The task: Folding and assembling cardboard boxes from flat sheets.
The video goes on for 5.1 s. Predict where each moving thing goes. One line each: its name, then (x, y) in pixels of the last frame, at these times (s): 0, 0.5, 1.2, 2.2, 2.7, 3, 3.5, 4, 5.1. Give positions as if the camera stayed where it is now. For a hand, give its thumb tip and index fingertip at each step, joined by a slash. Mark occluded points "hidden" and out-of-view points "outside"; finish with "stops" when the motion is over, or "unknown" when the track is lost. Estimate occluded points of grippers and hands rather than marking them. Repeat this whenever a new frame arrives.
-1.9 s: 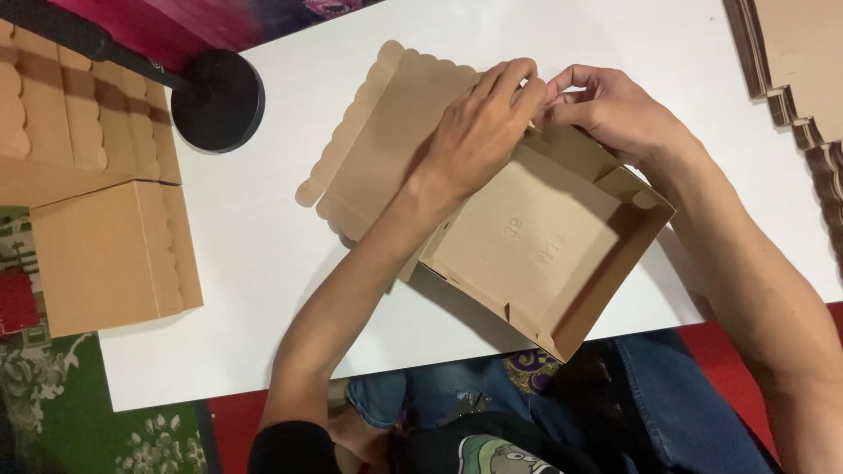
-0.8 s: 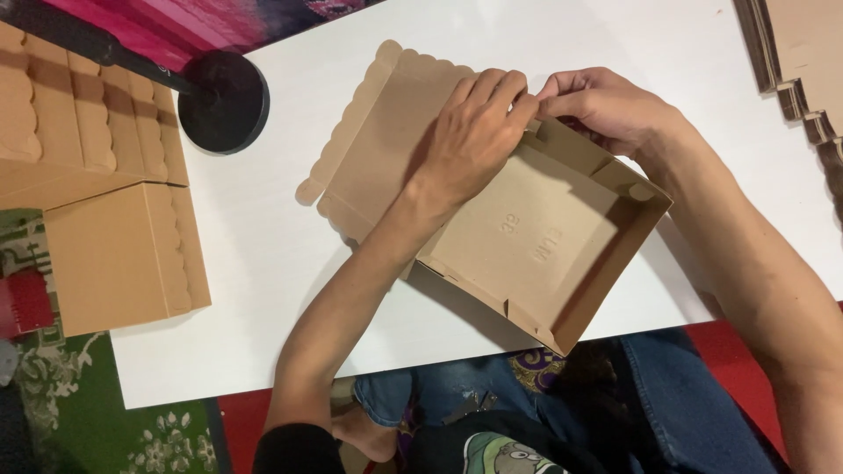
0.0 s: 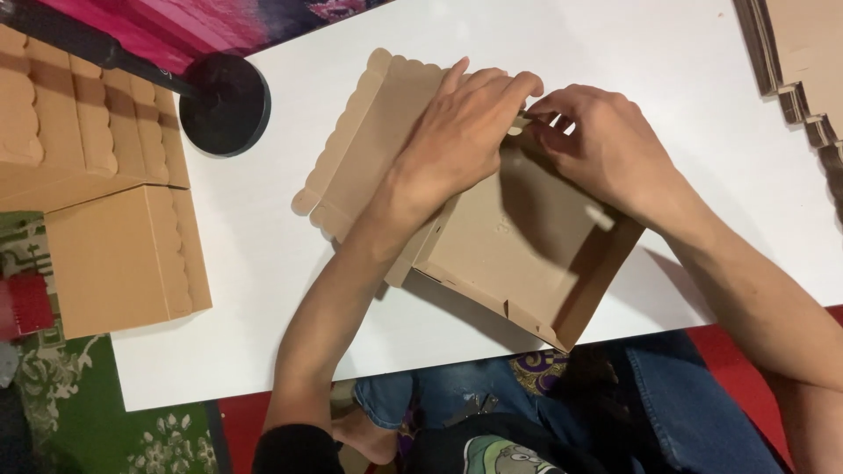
brown cardboard box with scalloped lid: (477, 200) (472, 199) (473, 207) (482, 180) (466, 181) (527, 201) (541, 197) (555, 193) (558, 199)
left hand: (496, 124)/(525, 98) (497, 107)/(524, 82) (503, 107)/(518, 106) (382, 185)/(317, 128) (376, 147)/(371, 119) (459, 184)/(446, 139) (355, 149)/(378, 118) (373, 144)/(375, 85) (401, 156)/(401, 133)
right hand: (533, 147)/(537, 117) (522, 132)/(528, 110) (518, 147)/(525, 127) (530, 101)/(515, 72) (513, 129)/(507, 83) (481, 100)/(490, 60) (397, 139)/(408, 118) (400, 139)/(405, 126) (431, 143)/(418, 123)

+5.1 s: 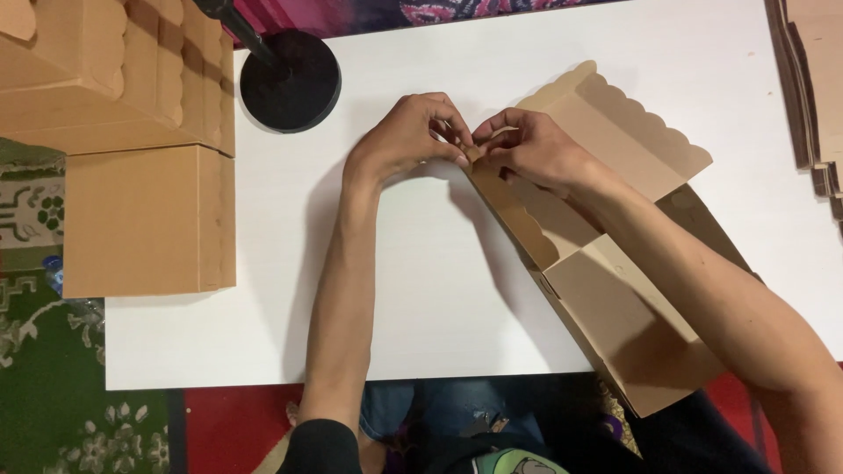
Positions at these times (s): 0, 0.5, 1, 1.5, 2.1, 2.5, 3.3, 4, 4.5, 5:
brown cardboard box with scalloped lid: (609, 234) (608, 235) (608, 234) (608, 233) (608, 232) (617, 229) (629, 229) (614, 236) stops
left hand: (464, 167)/(470, 146) (455, 144)/(456, 133) (462, 148)/(468, 140) (448, 153)/(468, 141) (436, 149)/(448, 139) (473, 174)/(478, 159) (475, 162)/(479, 154) (483, 158)/(475, 127) (471, 165)/(474, 131) (475, 160)/(473, 132)
right hand: (492, 162)/(481, 140) (478, 165)/(471, 148) (468, 165)/(468, 156) (466, 164)/(480, 148) (492, 150)/(491, 142) (492, 155)/(484, 138) (487, 154)/(494, 135) stops

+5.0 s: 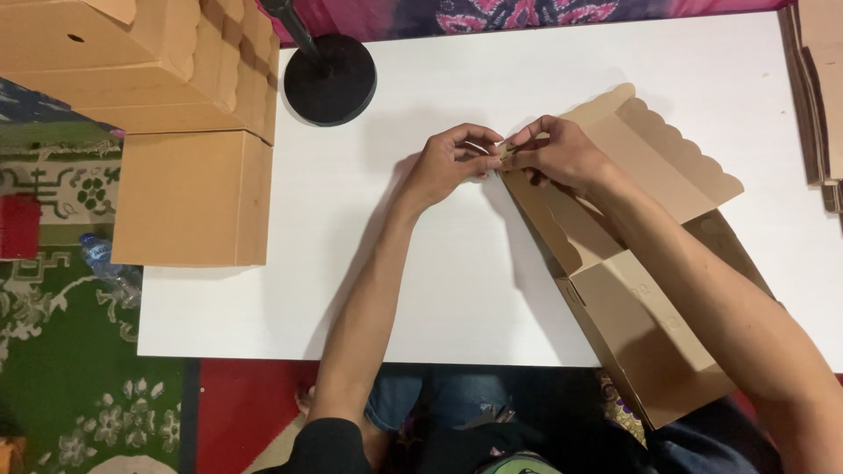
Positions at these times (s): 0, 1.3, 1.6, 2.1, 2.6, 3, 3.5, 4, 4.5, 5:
left hand: (499, 166)/(497, 139) (497, 181)/(494, 143) (498, 181)/(496, 146) (509, 185)/(506, 146) (506, 183)/(513, 150) (497, 179)/(512, 154) (500, 178)/(510, 157) (500, 177)/(507, 159) (500, 180)/(508, 160) (494, 170)/(525, 143)
right hand: (508, 165)/(519, 145) (499, 165)/(511, 148) (502, 168)/(512, 153) (513, 167)/(514, 147) (517, 168)/(514, 148) (515, 171)/(517, 147) (514, 171)/(515, 146) (512, 169)/(518, 140) (514, 164)/(518, 140) (516, 191)/(529, 157)

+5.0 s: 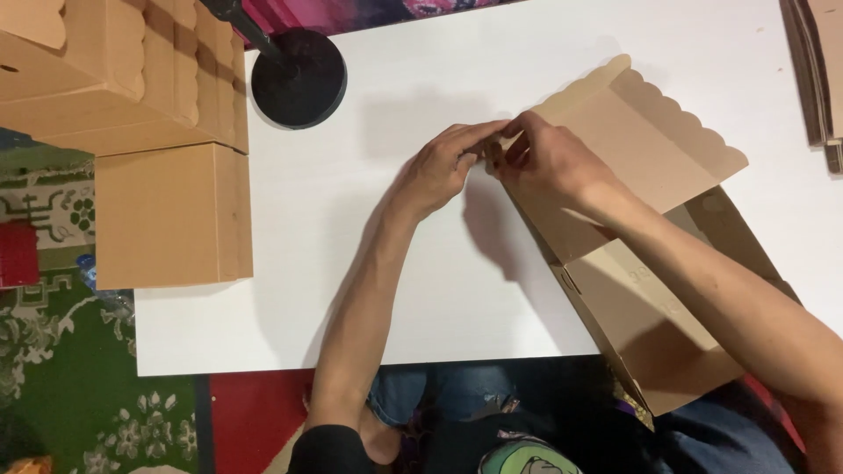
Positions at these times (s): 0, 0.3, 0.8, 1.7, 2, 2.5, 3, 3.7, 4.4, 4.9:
brown cardboard box with scalloped lid: (635, 232) (628, 227) (631, 216) (648, 98) (651, 99) (656, 108) (656, 106) (655, 107) (643, 167) (646, 164)
left hand: (473, 157)/(502, 125) (454, 155)/(484, 134) (464, 160)/(485, 144) (475, 170)/(497, 158) (477, 174)/(496, 160) (485, 177)/(497, 152) (479, 176)/(491, 161) (482, 162)/(488, 163) (475, 123)/(451, 89) (460, 118)/(469, 105)
right hand: (498, 176)/(509, 139) (489, 186)/(473, 161) (527, 202)/(529, 181) (507, 164)/(511, 171) (507, 166)/(508, 160) (509, 174)/(505, 167) (509, 173)/(505, 171) (508, 160)/(507, 163) (517, 179)/(510, 167) (517, 84)/(499, 87)

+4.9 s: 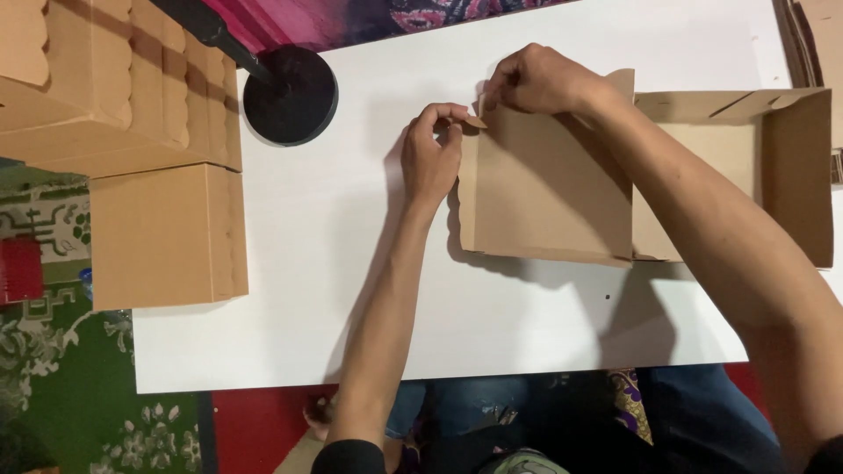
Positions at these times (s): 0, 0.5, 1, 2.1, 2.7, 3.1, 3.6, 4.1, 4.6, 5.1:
left hand: (454, 132)/(462, 119) (483, 133)/(488, 117) (476, 125)/(480, 112) (477, 123)/(485, 114) (481, 125)/(485, 114) (479, 124)/(479, 114) (482, 125)/(479, 118) (482, 124)/(485, 110) (480, 120)/(483, 112) (482, 123)/(482, 116)
right hand: (510, 98)/(492, 101) (499, 97)/(513, 95) (499, 110)/(519, 109) (490, 109)/(509, 105) (496, 113)/(508, 106) (498, 100)/(518, 103) (504, 107)/(512, 110) (498, 105)/(515, 113) (496, 106)/(510, 103) (493, 106)/(502, 109)

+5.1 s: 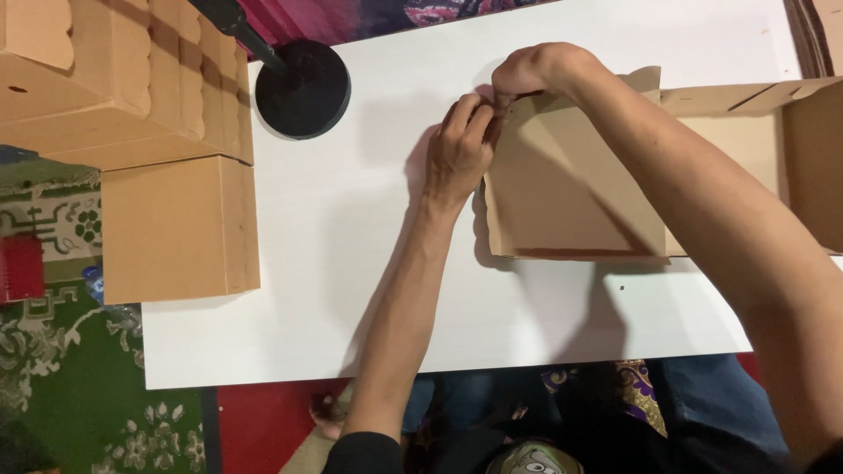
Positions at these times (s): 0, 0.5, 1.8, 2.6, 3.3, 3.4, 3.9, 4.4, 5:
brown cardboard box with scalloped lid: (665, 170) (666, 171) (645, 174) (640, 178) (638, 178) (635, 179) (633, 175) (594, 171) (620, 217)
left hand: (493, 120)/(493, 114) (496, 121)/(496, 116) (497, 120)/(483, 99) (487, 125)/(477, 101) (495, 144)/(493, 104) (487, 140)/(486, 104) (476, 140)/(480, 106) (399, 89)/(447, 66) (476, 139)/(555, 158)
right hand: (502, 103)/(511, 106) (503, 108)/(515, 110) (504, 101)/(496, 98) (501, 124)/(496, 119) (497, 121)/(492, 109) (497, 121)/(492, 109) (508, 126)/(504, 109) (724, 121)/(749, 84) outside/(795, 175)

